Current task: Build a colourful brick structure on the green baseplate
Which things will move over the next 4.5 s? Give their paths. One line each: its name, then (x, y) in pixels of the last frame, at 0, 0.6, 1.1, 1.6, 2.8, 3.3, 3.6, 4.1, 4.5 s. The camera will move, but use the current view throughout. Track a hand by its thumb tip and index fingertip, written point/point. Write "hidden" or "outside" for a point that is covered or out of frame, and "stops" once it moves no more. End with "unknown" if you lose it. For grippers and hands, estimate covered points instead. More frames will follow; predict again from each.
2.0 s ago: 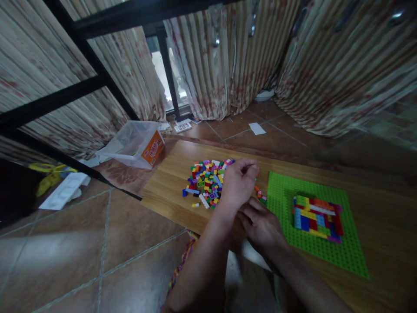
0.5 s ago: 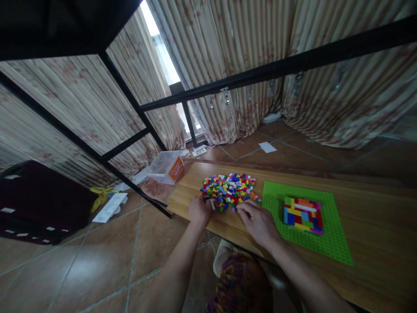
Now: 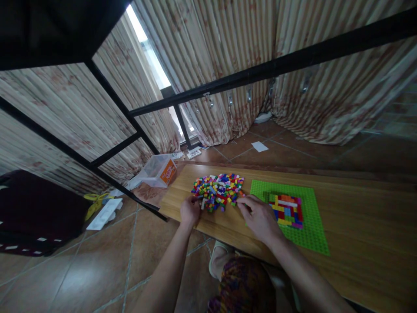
left hand: (196, 202)/(198, 200) (195, 200)/(196, 197) (201, 194)/(203, 193) (201, 191)/(200, 192) (293, 206)/(298, 217) (287, 204)/(288, 212) (292, 203)/(290, 210) (291, 204)/(289, 210) (286, 202)/(288, 211)
right hand: (240, 204)/(235, 206) (239, 203)/(235, 206) (238, 203)/(233, 206) (237, 203)/(233, 208) (314, 212)/(305, 215) (309, 213)/(300, 215) (307, 212)/(300, 216) (299, 207)/(299, 216) (300, 205)/(301, 218)

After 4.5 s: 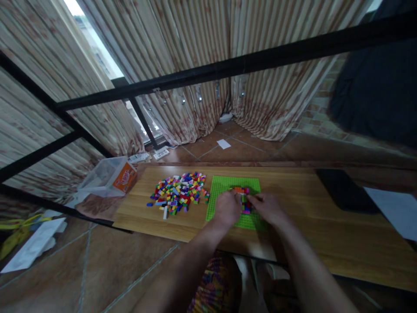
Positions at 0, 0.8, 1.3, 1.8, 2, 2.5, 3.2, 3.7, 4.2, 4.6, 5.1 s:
dark blue brick: hidden hidden hidden hidden hidden hidden (226, 200) (236, 196) stops
left hand: (237, 195)/(239, 203) (166, 220)/(164, 215) (167, 216)/(166, 214) (172, 202)/(171, 197) (175, 192)/(175, 185) (186, 181)/(190, 179) (224, 200)/(230, 202) (235, 195)/(240, 198) (227, 195)/(226, 190) (231, 194)/(226, 188) (231, 194)/(227, 188)
right hand: (248, 195)/(250, 206) (254, 192)/(255, 195) (249, 193)/(250, 196) (246, 194)/(248, 197) (245, 194)/(247, 197) (246, 193)/(246, 196) (250, 190)/(249, 195) (251, 190)/(248, 195) stops

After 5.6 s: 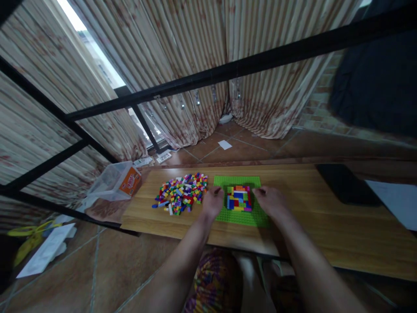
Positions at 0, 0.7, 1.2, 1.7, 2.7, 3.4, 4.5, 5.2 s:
left hand: (221, 191)/(225, 192) (231, 184)/(234, 178) (213, 182)/(218, 176) (216, 184)/(223, 180) (222, 189)/(229, 187) (205, 178)/(212, 174) (197, 178)/(202, 173) (179, 171)/(182, 167)
right hand: (254, 189)/(255, 195) (253, 178)/(251, 177) (196, 207)/(196, 205) (191, 202)/(190, 202) (195, 201)/(194, 205) (185, 183)/(185, 186) (179, 191)/(179, 191) (180, 183)/(180, 191)

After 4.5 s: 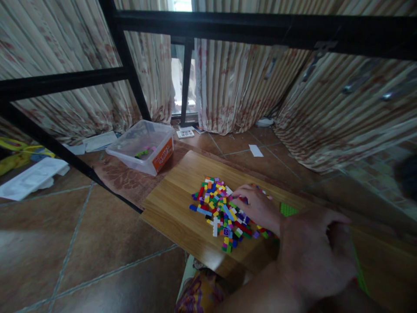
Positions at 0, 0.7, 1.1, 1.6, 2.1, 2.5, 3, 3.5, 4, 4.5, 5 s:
lime green brick: hidden hidden (314, 268) (381, 280) (402, 287) (380, 292) (360, 286) (361, 287) (354, 285) (359, 287) (359, 287)
left hand: (342, 229)/(364, 229) (320, 203)/(325, 199) (325, 218)/(320, 213) (322, 233)/(322, 228) (333, 263)/(334, 262) (338, 272)/(339, 272) (344, 285)/(343, 275) (343, 283)/(340, 280) (337, 281)/(330, 278) (331, 278)/(336, 270) (314, 242)/(311, 239)
right hand: (233, 199)/(230, 199) (270, 206)/(254, 211) (308, 259)/(288, 254) (383, 281)/(353, 261) (398, 290)/(381, 281) (379, 295)/(366, 290) (357, 286)/(355, 281) (354, 283)/(358, 287) (348, 281)/(357, 292) (378, 275)/(377, 294) (344, 275)/(351, 298)

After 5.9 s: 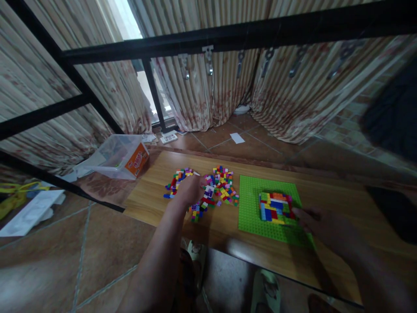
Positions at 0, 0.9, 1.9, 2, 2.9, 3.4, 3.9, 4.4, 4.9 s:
small blue-violet brick: hidden hidden hidden (236, 187) (286, 208) stops
right hand: (293, 210)/(295, 220) (296, 207)/(296, 214) (298, 206)/(297, 212) (298, 207)/(298, 213) (297, 208)/(295, 213) (292, 210)/(289, 213) (293, 210)/(288, 214) (294, 211)/(289, 215) (295, 211)/(290, 218)

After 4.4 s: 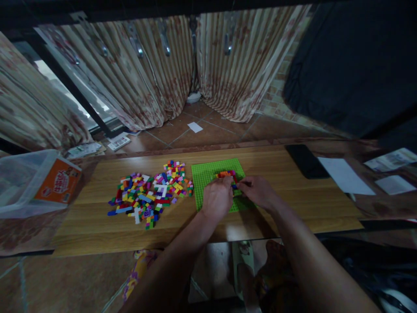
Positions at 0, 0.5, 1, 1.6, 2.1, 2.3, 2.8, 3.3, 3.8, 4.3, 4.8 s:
small purple brick: hidden hidden hidden hidden (175, 198) (184, 192) (219, 188) (229, 184) (230, 189) stops
left hand: (228, 188)/(232, 185) (228, 188)/(232, 184) (225, 189)/(230, 184) (168, 198)/(172, 197) (174, 200)/(176, 201) (183, 195)/(185, 197) (216, 190)/(219, 194) (222, 185)/(225, 194) (224, 189)/(228, 195) stops
right hand: (238, 185)/(236, 189) (238, 185)/(236, 192) (233, 186)/(234, 193) (233, 187)/(234, 192) (232, 186)/(234, 192) (237, 179)/(237, 188) (225, 191)/(219, 189) (232, 186)/(229, 186) (233, 190)/(231, 189) (233, 191)/(230, 189) (235, 187)/(234, 188)

